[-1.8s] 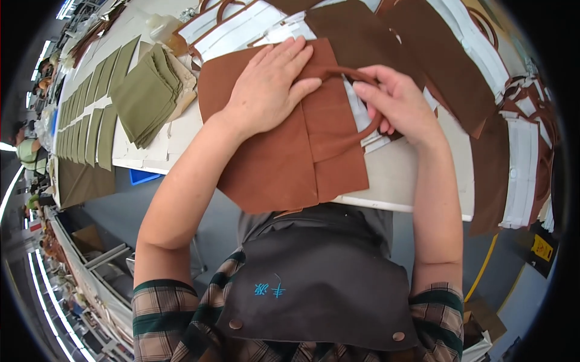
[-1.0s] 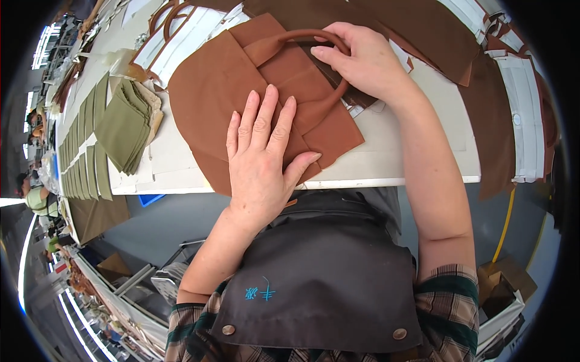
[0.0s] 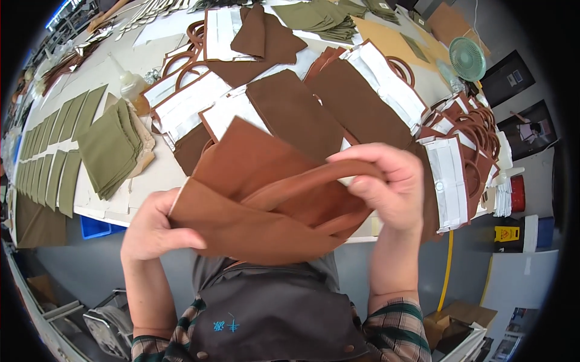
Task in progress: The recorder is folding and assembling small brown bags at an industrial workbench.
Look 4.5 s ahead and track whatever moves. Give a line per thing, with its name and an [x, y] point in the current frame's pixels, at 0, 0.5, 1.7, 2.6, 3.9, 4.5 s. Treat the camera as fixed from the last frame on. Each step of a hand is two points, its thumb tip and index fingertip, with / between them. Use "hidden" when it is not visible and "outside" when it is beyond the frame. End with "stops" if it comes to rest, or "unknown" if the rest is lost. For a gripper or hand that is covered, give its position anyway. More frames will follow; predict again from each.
brown bag panel with handle: [267, 199] [354, 93] stops
brown bag panel with handle: [276, 113] [276, 113] [232, 143] [250, 204] [274, 239] [238, 201]
left hand: [203, 249]/[212, 195] [267, 204]/[267, 166] [144, 155]/[177, 134] [215, 179]/[207, 175] [263, 216]/[246, 215] [225, 150]/[225, 152]
right hand: [348, 181]/[338, 157] [396, 51]/[407, 38] [363, 62]/[327, 47] [330, 183]/[328, 176] [267, 213]/[270, 202] [254, 128]/[258, 105]

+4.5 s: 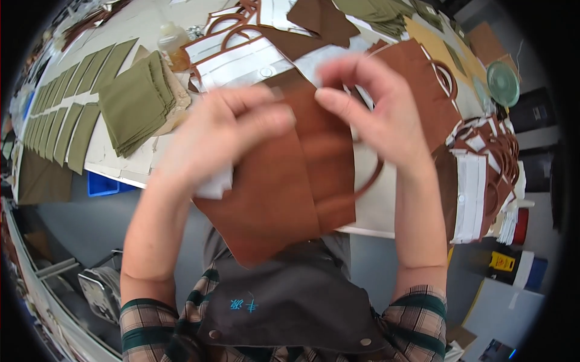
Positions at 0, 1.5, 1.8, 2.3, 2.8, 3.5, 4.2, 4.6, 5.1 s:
brown bag panel with handle: [285, 176] [269, 149] [267, 144] [264, 142] [325, 180] [385, 127] [404, 94] [411, 96] [411, 96]
left hand: [284, 121]/[280, 123] [283, 119]/[266, 91] [292, 115]/[275, 88] [284, 106]/[261, 78] [301, 138]/[298, 118] [360, 133]/[363, 113] [330, 140]/[338, 112] [280, 88]/[274, 66] [293, 92]/[284, 69]
right hand: [322, 104]/[325, 82] [342, 135]/[347, 136] [333, 127]/[344, 133] [329, 145]/[334, 110] [375, 181]/[372, 172] [417, 116]/[417, 103] [444, 108]/[451, 92] [357, 72]/[363, 47] [253, 20]/outside

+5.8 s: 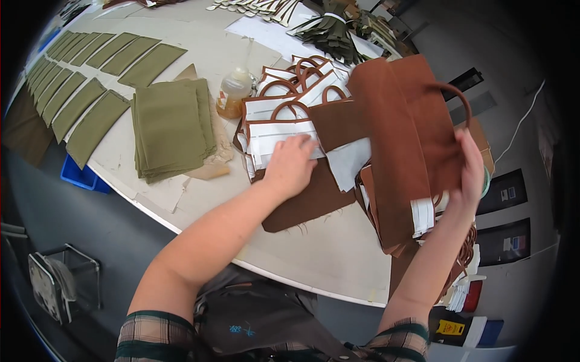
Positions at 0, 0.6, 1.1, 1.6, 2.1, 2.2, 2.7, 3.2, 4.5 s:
brown bag panel with handle: [406, 145] [303, 250] [306, 255] [308, 261] [309, 268] [309, 267] [308, 214] [318, 216] [409, 206]
left hand: [313, 163]/[313, 144] [289, 230]/[286, 224] [299, 233]/[294, 229] [305, 242]/[289, 242] [316, 253]/[300, 256] [317, 241]/[302, 248] [306, 248]/[314, 236] [316, 253]/[319, 234] [267, 159]/[248, 127]
right hand: [461, 132]/[453, 132] [375, 231]/[367, 234] [376, 249]/[367, 246] [356, 248]/[352, 235] [350, 254]/[345, 242] [349, 259]/[346, 247] [335, 206]/[336, 202] [329, 207]/[336, 199] [333, 183]/[344, 159]

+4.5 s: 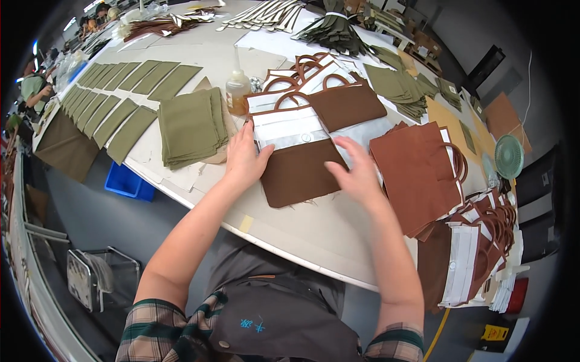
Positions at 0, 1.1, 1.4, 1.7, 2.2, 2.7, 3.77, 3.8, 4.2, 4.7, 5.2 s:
brown bag panel with handle: [344, 100] [326, 201] [299, 232] [305, 232] [301, 227] [302, 227] [346, 231] [353, 234] [331, 210] [334, 203] [288, 205]
left hand: [270, 149]/[250, 124] [239, 122]/[282, 136] [281, 166]/[292, 168] [294, 171]/[307, 169] [290, 213]/[286, 199] [288, 213]/[281, 209] [262, 164]/[271, 161] [267, 166]/[276, 163] [283, 157]/[287, 139] [316, 258]/[335, 248] [328, 251]/[341, 236]
right hand: [334, 162]/[342, 138] [399, 188]/[391, 182] [369, 224]/[375, 209] [345, 193]/[350, 178] [361, 191]/[362, 183] [369, 193]/[370, 191] [362, 197]/[355, 209] [368, 194]/[359, 209] [353, 174]/[349, 180] [345, 181]/[353, 173] [358, 187]/[360, 176]

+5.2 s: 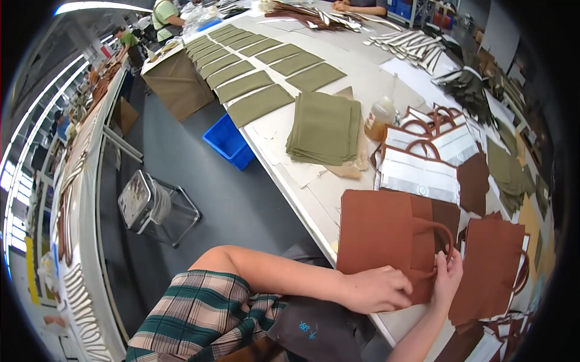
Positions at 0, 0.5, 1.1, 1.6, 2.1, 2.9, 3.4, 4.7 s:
brown bag panel with handle: [385, 244] [391, 274] [418, 286] [452, 290] [496, 259] [492, 268] stops
brown bag panel with handle: [419, 188] [419, 188] [419, 188] [419, 188] [419, 188] [419, 197] [422, 223] [407, 264]
left hand: [391, 301]/[409, 293] [394, 235]/[392, 243] [379, 237]/[373, 245] [380, 263]/[387, 255] [394, 302]/[421, 291] [391, 168]/[381, 164] [414, 208]/[409, 204] [400, 209]/[397, 157]
right hand: [441, 255]/[447, 246] [467, 280]/[472, 265] [422, 302]/[430, 287] [467, 292]/[470, 280] [540, 265]/[541, 255] [419, 228]/[423, 215] [414, 163]/[414, 165] [487, 265]/[476, 266]

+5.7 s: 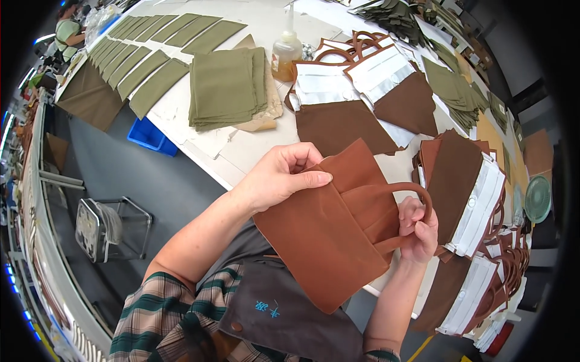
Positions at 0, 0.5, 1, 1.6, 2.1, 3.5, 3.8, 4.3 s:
brown bag panel with handle: [331, 222] [333, 182] [338, 183] [342, 180] [461, 196] stops
brown bag panel with handle: [395, 91] [395, 91] [395, 91] [395, 91] [395, 91] [411, 114] [326, 190] [324, 221]
left hand: [330, 176]/[323, 175] [355, 115]/[347, 110] [351, 230]/[361, 188] [351, 247]/[364, 184] [334, 191]/[339, 144] [389, 190]/[384, 191] [345, 267]/[343, 265] [359, 181]/[361, 155]
right hand: [419, 226]/[415, 217] [394, 203]/[389, 202] [382, 195]/[384, 196] [384, 193]/[386, 193] [499, 202]/[507, 194] [416, 149]/[395, 147] [427, 177]/[383, 178] [379, 215]/[378, 191]

